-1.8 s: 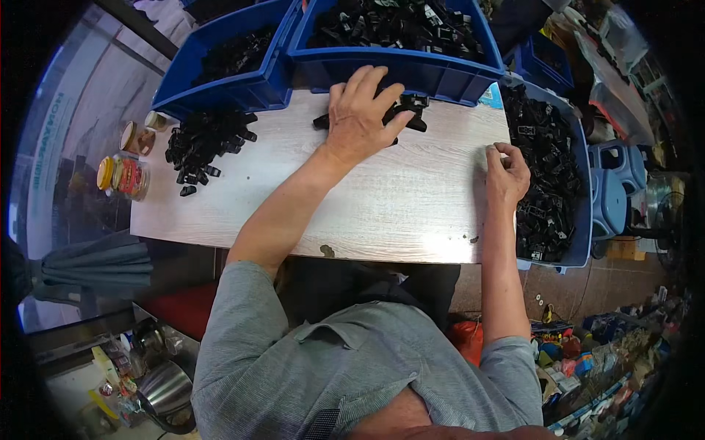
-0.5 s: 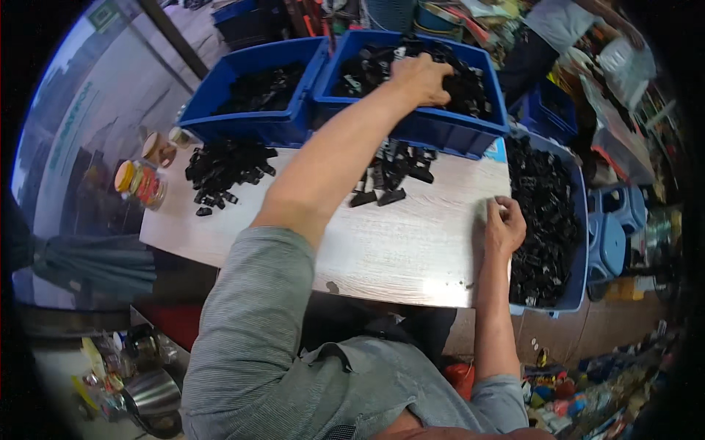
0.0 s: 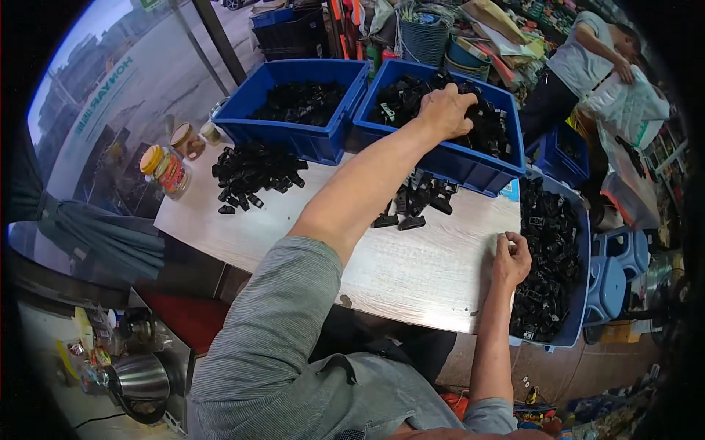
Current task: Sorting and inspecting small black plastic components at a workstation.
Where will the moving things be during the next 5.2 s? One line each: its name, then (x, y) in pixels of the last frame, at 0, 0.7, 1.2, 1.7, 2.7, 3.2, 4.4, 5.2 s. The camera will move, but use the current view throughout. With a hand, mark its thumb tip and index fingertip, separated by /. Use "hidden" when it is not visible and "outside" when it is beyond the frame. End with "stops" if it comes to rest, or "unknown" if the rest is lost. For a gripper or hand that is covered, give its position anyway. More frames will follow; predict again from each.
handful of black plastic parts: (454, 97) (439, 121) (412, 179) hidden hidden hidden hidden hidden
handful of black plastic parts: hidden hidden hidden hidden hidden (412, 100) (417, 95) (414, 172)
left hand: (466, 120)/(472, 105) (451, 139)/(456, 116) (430, 197)/(440, 186) (412, 180)/(433, 170) (411, 171)/(424, 155) (422, 115)/(415, 79) (421, 97)/(423, 86) (426, 189)/(432, 177)

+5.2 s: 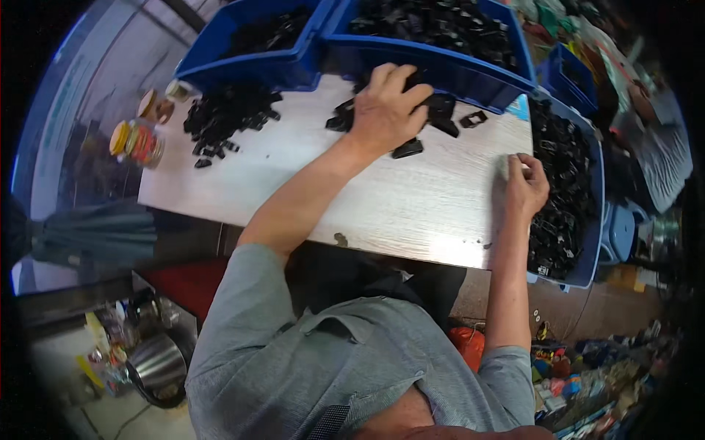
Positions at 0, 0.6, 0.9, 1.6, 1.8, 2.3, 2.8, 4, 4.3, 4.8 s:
small black plastic lever: hidden hidden hidden (279, 132) (283, 126) (293, 130) (289, 128) (360, 168) (389, 179) hidden
black plastic buckle frame: (473, 119) (473, 119) (473, 119) (473, 119) (473, 119) (471, 118) (477, 119) (390, 183) (388, 186) (382, 188)
left hand: (421, 105)/(427, 91) (246, 128)/(250, 111) (242, 148)/(239, 136) (275, 138)/(271, 130) (275, 128)/(270, 122) (290, 135)/(286, 123) (285, 132)/(281, 124) (349, 176)/(352, 160) (377, 180)/(388, 169) (385, 179)/(401, 168)
right hand: (512, 156)/(517, 157) (516, 152)/(522, 152) (518, 152)/(525, 152) (513, 149)/(522, 147) (508, 140)/(524, 134) (483, 115)/(495, 120) (485, 121)/(493, 124) (410, 185)/(421, 169) (399, 186)/(407, 174) (401, 182)/(408, 170)

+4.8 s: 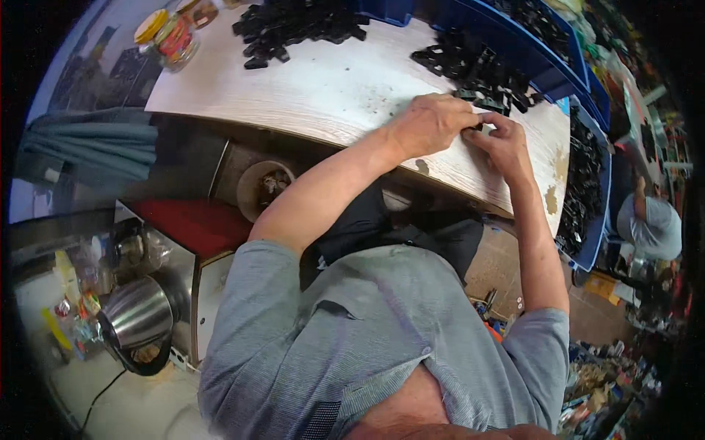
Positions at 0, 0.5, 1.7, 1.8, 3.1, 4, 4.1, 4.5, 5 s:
small black plastic lever: hidden hidden (334, 65) (334, 65) (351, 87) hidden hidden hidden hidden
black plastic buckle frame: hidden hidden (525, 100) (525, 99) (532, 131) (487, 141) (487, 140) (490, 137) (481, 142)
left hand: (460, 123)/(478, 117) (455, 131)/(466, 124) (322, 65)/(313, 52) (325, 65)/(317, 51) (342, 93)/(348, 78) (469, 142)/(480, 137) (468, 141)/(478, 137) (470, 144)/(481, 138) (459, 142)/(474, 132)
right hand: (468, 131)/(472, 123) (464, 133)/(469, 125) (534, 92)/(536, 96) (535, 93)/(537, 96) (526, 134)/(530, 140) (466, 146)/(469, 134) stops

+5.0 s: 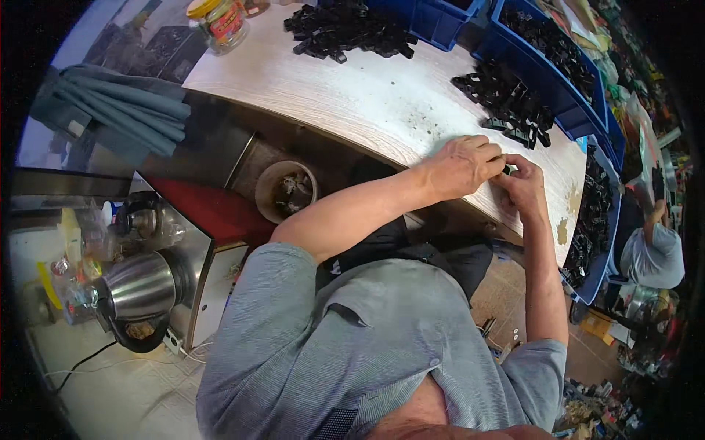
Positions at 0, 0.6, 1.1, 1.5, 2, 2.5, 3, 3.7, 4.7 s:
black plastic buckle frame: (507, 169) (578, 173) hidden hidden hidden hidden hidden hidden hidden
small black plastic lever: hidden (338, 58) (421, 90) (424, 91) (457, 122) (496, 161) hidden hidden hidden
black plastic buckle frame: hidden (542, 136) (540, 137) (542, 144) (548, 155) (506, 167) (519, 171) (507, 166) hidden
small black plastic lever: hidden hidden (345, 55) (345, 55) (345, 55) (345, 55) (345, 55) (345, 55) (388, 62)
left hand: (487, 167)/(502, 160) (339, 68)/(335, 58) (404, 100)/(412, 95) (414, 94)/(416, 91) (448, 125)/(454, 113) (486, 151)/(497, 147) (500, 168)/(512, 164) (458, 124)/(473, 117) (383, 58)/(381, 58)
right hand: (491, 172)/(496, 164) (574, 175)/(575, 176) (542, 144)/(548, 141) (546, 149)/(546, 152) (544, 163)/(550, 161) (500, 174)/(505, 167) (501, 172)/(504, 166) (505, 173)/(510, 169) (525, 145)/(533, 141)

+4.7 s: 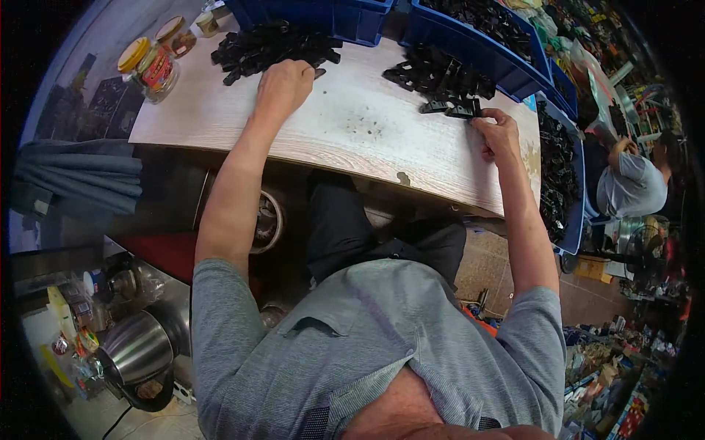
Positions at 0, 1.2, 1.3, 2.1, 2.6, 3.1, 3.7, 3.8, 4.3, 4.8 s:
small black plastic lever: (317, 73) (430, 139) hidden hidden hidden hidden hidden hidden hidden hidden
black plastic buckle frame: (476, 109) (436, 141) (438, 143) (440, 142) (472, 132) hidden hidden hidden hidden hidden
small black plastic lever: hidden hidden hidden hidden hidden (325, 67) (333, 73) (327, 69) (353, 84) (439, 121)
black plastic buckle frame: hidden (458, 113) (458, 113) (458, 113) (458, 113) (458, 113) (464, 120) (465, 123) (456, 136) (450, 132)
left hand: (312, 69)/(310, 70) (420, 134)/(431, 128) (424, 138)/(436, 133) (418, 149)/(434, 140) (333, 67)/(326, 52) (320, 78)/(320, 71) (330, 78)/(324, 69) (325, 73)/(317, 70) (349, 91)/(350, 77) (431, 128)/(434, 112)
right hand: (472, 119)/(479, 114) (434, 153)/(437, 143) (434, 154)/(437, 144) (432, 155)/(435, 144) (475, 139)/(478, 139) (490, 124)/(496, 115) (463, 116)/(469, 122) (464, 117)/(470, 126) (459, 128)/(464, 146) (449, 135)/(454, 131)

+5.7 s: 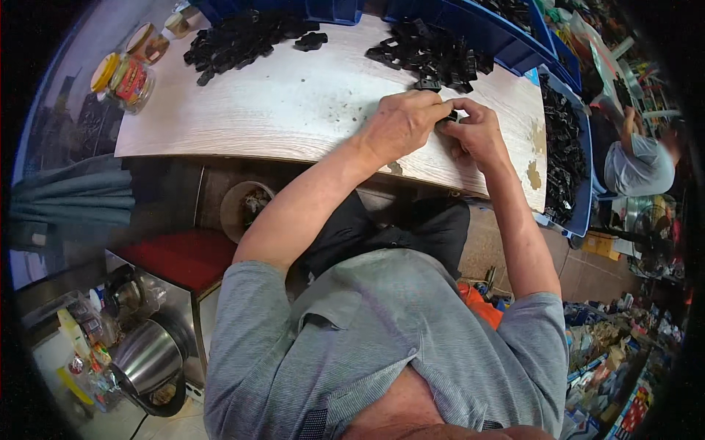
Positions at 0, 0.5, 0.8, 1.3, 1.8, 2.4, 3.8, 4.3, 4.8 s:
black plastic buckle frame: (449, 117) (452, 115) (454, 118) (449, 118) (542, 112) hidden hidden hidden hidden
small black plastic lever: hidden hidden hidden hidden hidden (318, 53) (311, 71) stops
black plastic buckle frame: hidden hidden hidden hidden hidden (466, 85) (463, 117) (453, 122) (449, 116)
left hand: (434, 116)/(451, 107) (433, 117)/(452, 106) (433, 120)/(451, 108) (427, 115)/(433, 106) (328, 49)/(312, 35) (322, 48)/(314, 39) (443, 124)/(454, 101) (441, 124)/(446, 116) (435, 118)/(440, 110)
right hand: (439, 122)/(442, 110) (438, 124)/(440, 111) (438, 125)/(441, 113) (438, 123)/(443, 112) (525, 108)/(531, 106) (460, 90)/(470, 86) (461, 119)/(465, 121) (450, 120)/(456, 120) (444, 123)/(446, 115)

